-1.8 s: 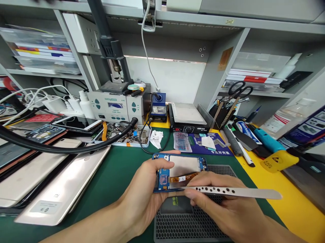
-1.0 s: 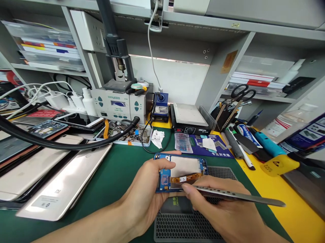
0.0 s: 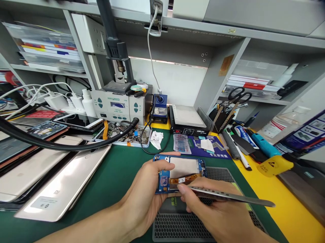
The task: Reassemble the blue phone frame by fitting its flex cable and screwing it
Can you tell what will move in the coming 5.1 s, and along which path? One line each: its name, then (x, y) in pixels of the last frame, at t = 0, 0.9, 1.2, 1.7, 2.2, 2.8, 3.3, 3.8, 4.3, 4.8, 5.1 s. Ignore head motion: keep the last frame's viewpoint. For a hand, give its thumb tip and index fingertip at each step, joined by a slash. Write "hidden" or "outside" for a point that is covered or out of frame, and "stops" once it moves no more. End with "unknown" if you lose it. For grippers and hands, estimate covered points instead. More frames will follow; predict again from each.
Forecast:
metal tweezers with holes: (221, 195) (220, 197) (223, 205) (223, 204) (223, 207) (221, 206) (221, 204) (219, 199) (229, 194) (227, 193) (228, 197)
right hand: (182, 184)/(186, 205) (179, 194)/(178, 197) (183, 196)/(177, 196) (179, 192)/(182, 215) (176, 196)/(174, 212) (175, 193)/(177, 217) (175, 192)/(177, 216) (174, 189)/(178, 214) (187, 185)/(192, 205) (190, 186)/(194, 208) (188, 185)/(194, 208)

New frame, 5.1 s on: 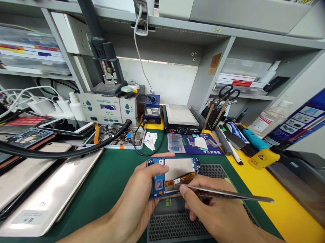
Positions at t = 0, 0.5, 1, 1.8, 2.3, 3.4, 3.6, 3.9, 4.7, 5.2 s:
metal tweezers with holes: (220, 193) (222, 199) (221, 199) (221, 202) (249, 184) (207, 144) (200, 139) (204, 151) (203, 155) (203, 155)
right hand: (181, 184)/(188, 207) (181, 188)/(190, 212) (180, 188)/(192, 210) (180, 189)/(191, 212) (200, 169)/(204, 191) (206, 157)/(206, 153) (206, 157)/(207, 152) (207, 156)/(208, 150) (210, 155)/(211, 151) (207, 150)/(208, 144)

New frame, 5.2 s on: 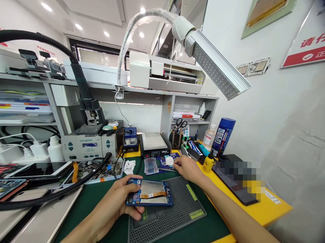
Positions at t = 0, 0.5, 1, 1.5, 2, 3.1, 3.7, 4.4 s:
blue phone frame with orange flex cable: (149, 193) (150, 192) (147, 183) (135, 171) (136, 169) (136, 170) (139, 172) (140, 170)
yellow squeeze bottle with needle tip: (208, 164) (207, 162) (207, 161) (161, 180) (161, 194) (166, 189) (162, 192) (153, 204)
left hand: (142, 184)/(142, 176) (142, 184)/(141, 178) (138, 178)/(138, 171) (130, 168)/(129, 161) (132, 167)/(130, 161) (131, 166)/(129, 160) (126, 174)/(129, 170) (128, 175)/(127, 175)
right hand: (174, 165)/(175, 161) (203, 145)/(207, 139) (201, 159)/(203, 158) (155, 189)/(148, 173) (155, 200)/(146, 189) (161, 193)/(153, 182) (155, 195)/(149, 182) (144, 203)/(149, 205)

